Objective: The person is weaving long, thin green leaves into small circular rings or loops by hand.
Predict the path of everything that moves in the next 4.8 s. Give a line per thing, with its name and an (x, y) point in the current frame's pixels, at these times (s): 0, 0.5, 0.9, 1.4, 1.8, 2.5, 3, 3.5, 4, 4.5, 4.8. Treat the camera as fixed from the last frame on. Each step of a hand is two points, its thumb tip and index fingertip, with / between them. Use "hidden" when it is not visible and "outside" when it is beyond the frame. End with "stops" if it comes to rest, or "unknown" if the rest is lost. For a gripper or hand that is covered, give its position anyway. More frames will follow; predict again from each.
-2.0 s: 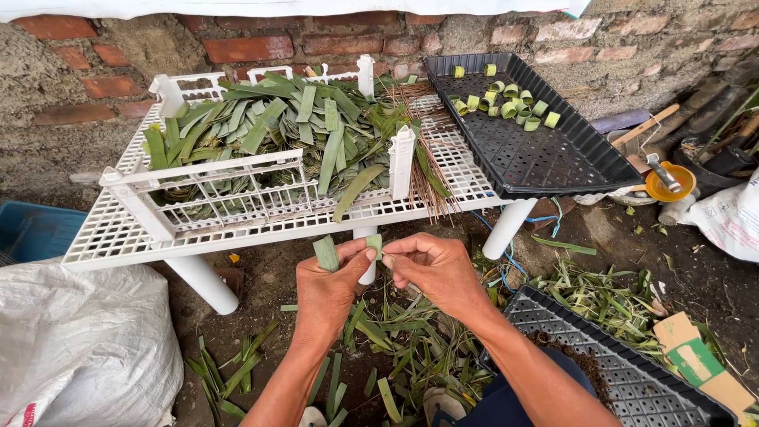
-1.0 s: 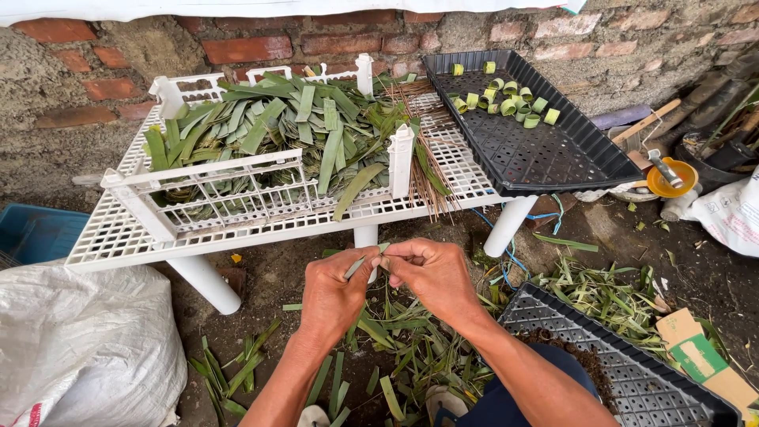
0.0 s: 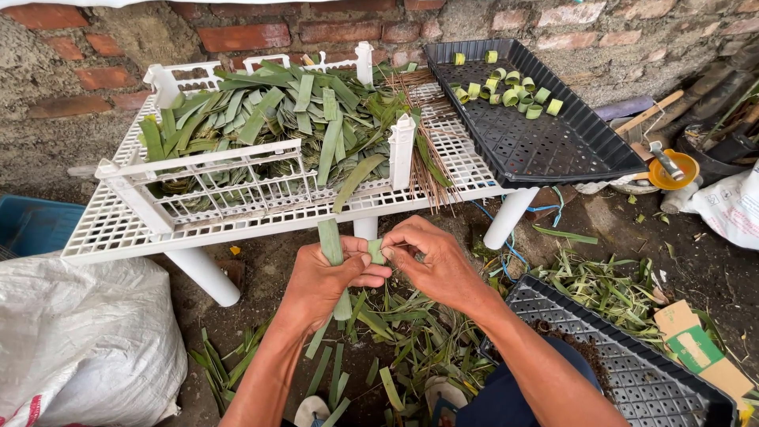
green leaf ring: (376, 251) (382, 258) (383, 254) (385, 236) (385, 231) (377, 229) (395, 233) (534, 153) (548, 110) stops
green leaf strip: hidden hidden hidden hidden hidden hidden hidden hidden (380, 251) (382, 255) (389, 269)
green leaf strip: (332, 251) (338, 255) (340, 254) (378, 255) (384, 255) (333, 236) (351, 239) (359, 249) (361, 252) (366, 251) (371, 271)
thin brown stick: hidden hidden hidden hidden hidden (397, 227) (409, 219) (420, 211) (431, 203) (419, 244) (411, 270)
left hand: (371, 257)/(376, 252) (376, 265)/(379, 258) (379, 262)/(383, 254) (380, 255)/(385, 244) (375, 249)/(387, 237) (378, 240)/(374, 237) (398, 243)/(394, 241) (373, 264)/(376, 219) (372, 232)/(380, 216) (389, 239)/(397, 242) (394, 249)/(402, 258)
right hand: (391, 249)/(380, 247) (394, 256)/(384, 256) (392, 252)/(385, 254) (393, 246)/(387, 244) (391, 240)/(386, 236) (404, 230)/(395, 231) (401, 233)/(403, 238) (528, 156)/(542, 145) (442, 219)/(428, 213) (407, 230)/(412, 204) (411, 222)/(407, 216)

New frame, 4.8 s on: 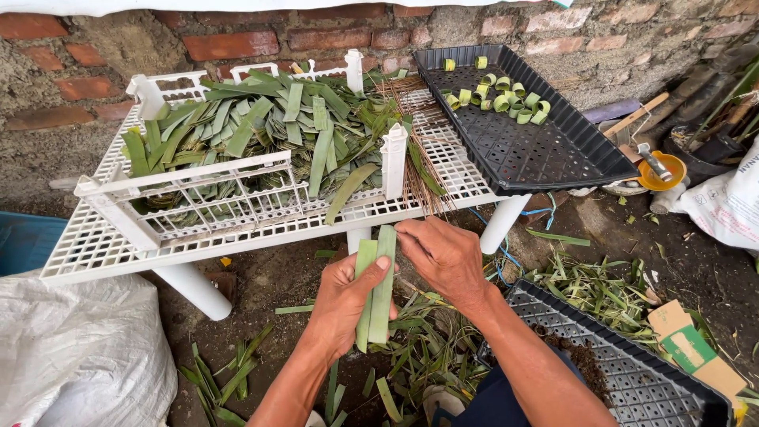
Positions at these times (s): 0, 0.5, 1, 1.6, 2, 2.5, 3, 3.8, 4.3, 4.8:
green leaf strip: (383, 282) (388, 252) (382, 254) (386, 262) (392, 258) (374, 247) (377, 246) (380, 244) (377, 251) (381, 258)
green leaf strip: (364, 285) (359, 282) (353, 257) (354, 277) (350, 260) (327, 253) (333, 255) (345, 261) (333, 251) (342, 259)
thin brown stick: (406, 282) hidden hidden hidden hidden (394, 242) (387, 255) hidden hidden hidden
left hand: (388, 261)/(397, 270) (373, 253)/(388, 252) (371, 262)/(374, 239) (376, 250)/(382, 247) (392, 267)/(390, 260) (376, 251)/(371, 241) (376, 257)/(371, 246) (379, 255)/(381, 242) (375, 255)/(379, 245) (376, 268)/(383, 261)
right hand: (405, 233)/(401, 228) (396, 251)/(395, 242) (388, 256)/(388, 254) (393, 251)/(392, 248) (399, 250)/(400, 248) (413, 246)/(396, 241) (394, 264)/(389, 253) (388, 262)/(381, 251) (398, 256)/(385, 250) (399, 257)/(387, 259)

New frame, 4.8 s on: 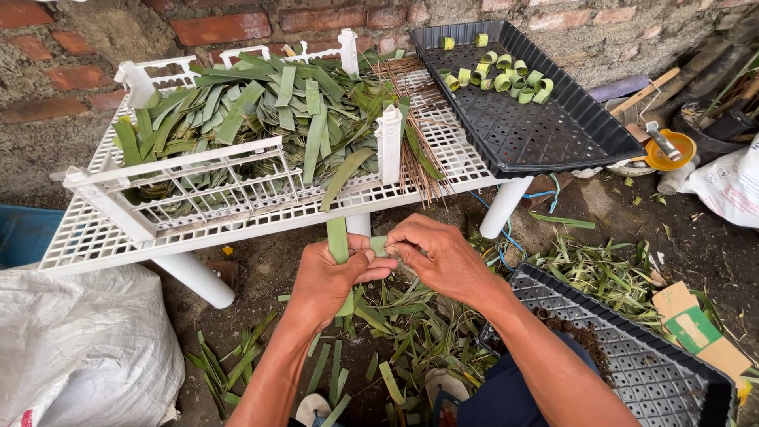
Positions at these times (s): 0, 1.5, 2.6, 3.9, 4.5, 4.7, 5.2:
green leaf strip: (378, 246) (398, 226) (408, 211) hidden hidden hidden hidden
green leaf strip: (339, 247) (399, 255) (369, 228) (303, 245) (306, 278) (308, 286) (304, 286)
thin brown stick: hidden hidden (444, 203) hidden (493, 198) (483, 200) (439, 225)
left hand: (374, 256)/(381, 248) (396, 246)/(396, 236) (403, 231)/(414, 219) (310, 238)/(320, 216) (298, 267)/(333, 266) (307, 274)/(334, 261) (290, 261)/(327, 257)
right hand: (397, 243)/(385, 246) (412, 236)/(402, 230) (456, 212)/(441, 211) (547, 174)/(543, 148) (494, 196)/(492, 184) (489, 196)/(487, 185) (446, 229)/(440, 216)

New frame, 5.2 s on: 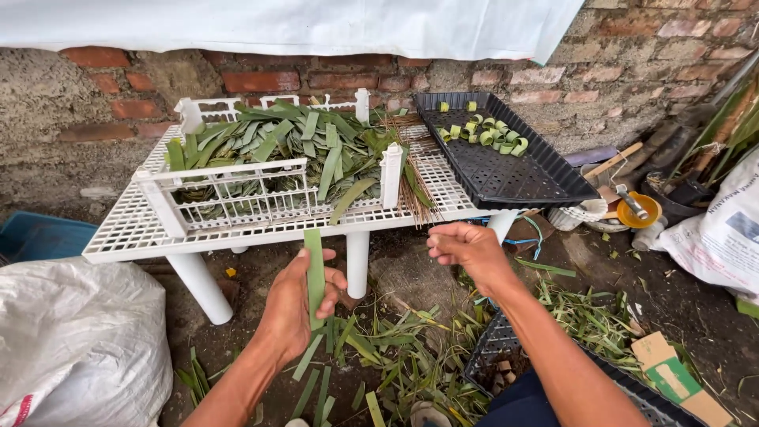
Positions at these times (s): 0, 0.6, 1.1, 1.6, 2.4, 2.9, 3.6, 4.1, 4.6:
green leaf strip: (314, 278) (346, 278) (334, 267) (312, 257) (322, 254) (320, 256) (340, 265) (355, 270) (374, 281)
thin brown stick: (431, 241) (398, 250) (409, 255) hidden hidden hidden hidden hidden hidden
thin brown stick: hidden hidden hidden hidden (408, 198) (416, 200) (450, 235) (478, 242) hidden
left hand: (306, 254)/(336, 256) (341, 256)/(365, 262) (332, 253)/(352, 248) (309, 243)/(330, 233) (320, 258)/(341, 256) (318, 257)/(340, 255) (346, 254)/(364, 248) (358, 255)/(376, 260) (380, 263)/(393, 269)
right hand: (436, 244)/(431, 234) (399, 255)/(392, 239) (416, 261)/(406, 248) (397, 306)/(387, 300) (403, 228)/(402, 216) (422, 214)/(420, 212) (524, 198)/(525, 193) (505, 213)/(496, 199) (393, 248)/(391, 242)

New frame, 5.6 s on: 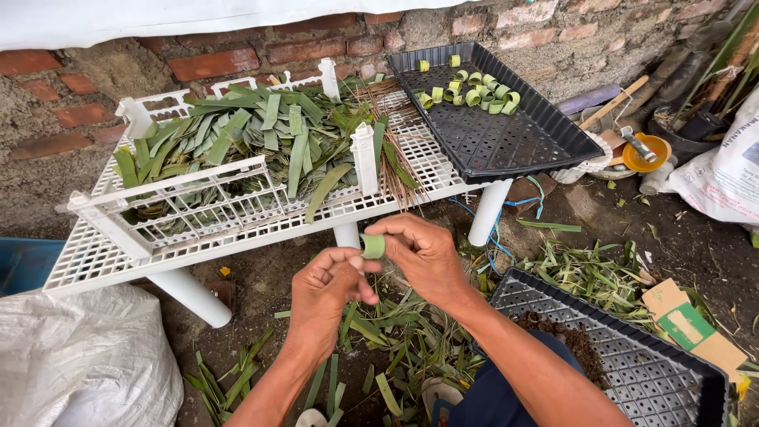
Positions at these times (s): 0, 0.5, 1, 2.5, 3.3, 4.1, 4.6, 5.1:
green leaf strip: (372, 246) (366, 258) (362, 260) (346, 250) (350, 249) (354, 259) (361, 252) (355, 259)
thin brown stick: hidden hidden hidden (364, 257) (477, 297) (472, 253) (467, 252) (402, 300)
left hand: (360, 262)/(368, 258) (357, 267)/(364, 244) (363, 263)/(359, 253) (344, 256)/(342, 244) (348, 261)/(350, 248) (344, 266)/(356, 261) (353, 260)/(363, 248) (348, 265)/(356, 254)
right hand: (382, 239)/(370, 231) (369, 257)/(366, 249) (375, 260)/(367, 249) (370, 263)/(354, 249) (367, 261)/(353, 252) (378, 260)/(364, 257) (379, 255)/(367, 249) (376, 260)/(361, 252)

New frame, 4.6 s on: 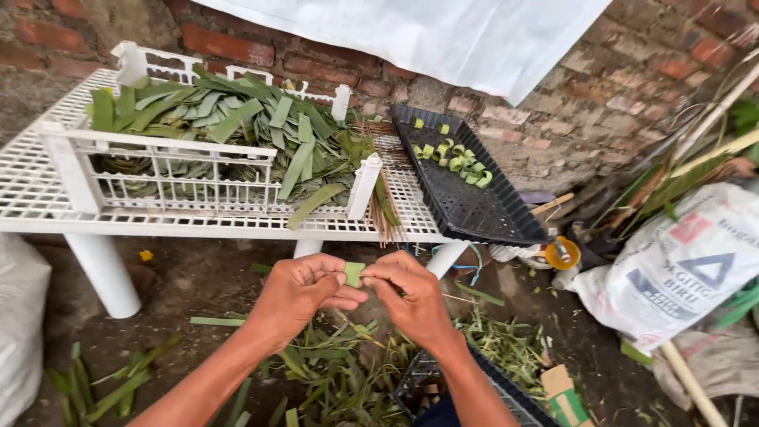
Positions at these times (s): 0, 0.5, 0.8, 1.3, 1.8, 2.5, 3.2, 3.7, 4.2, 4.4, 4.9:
green leaf strip: (353, 274) (347, 279) (349, 286) (347, 288) (348, 267) (339, 252) (473, 198) hidden hidden hidden hidden
thin brown stick: (457, 299) (384, 331) (382, 329) (383, 330) (360, 276) (359, 254) hidden hidden hidden hidden hidden
left hand: (343, 280)/(353, 271) (338, 284)/(346, 275) (341, 290)/(351, 284) (340, 292)/(355, 288) (345, 276)/(353, 275) (335, 261)/(343, 257) (279, 288)/(292, 280) (287, 296)/(293, 285) (269, 271)/(273, 256) (211, 175)/(227, 185) (198, 89)/(186, 67)
right hand: (372, 281)/(362, 273) (369, 285)/(356, 274) (369, 289)/(357, 279) (363, 293)/(355, 286) (356, 281)/(351, 279) (361, 258)/(353, 260) (476, 198)/(488, 191) (429, 236)/(425, 211) (422, 240)/(414, 216) (424, 240)/(415, 218) (413, 263)/(402, 241)

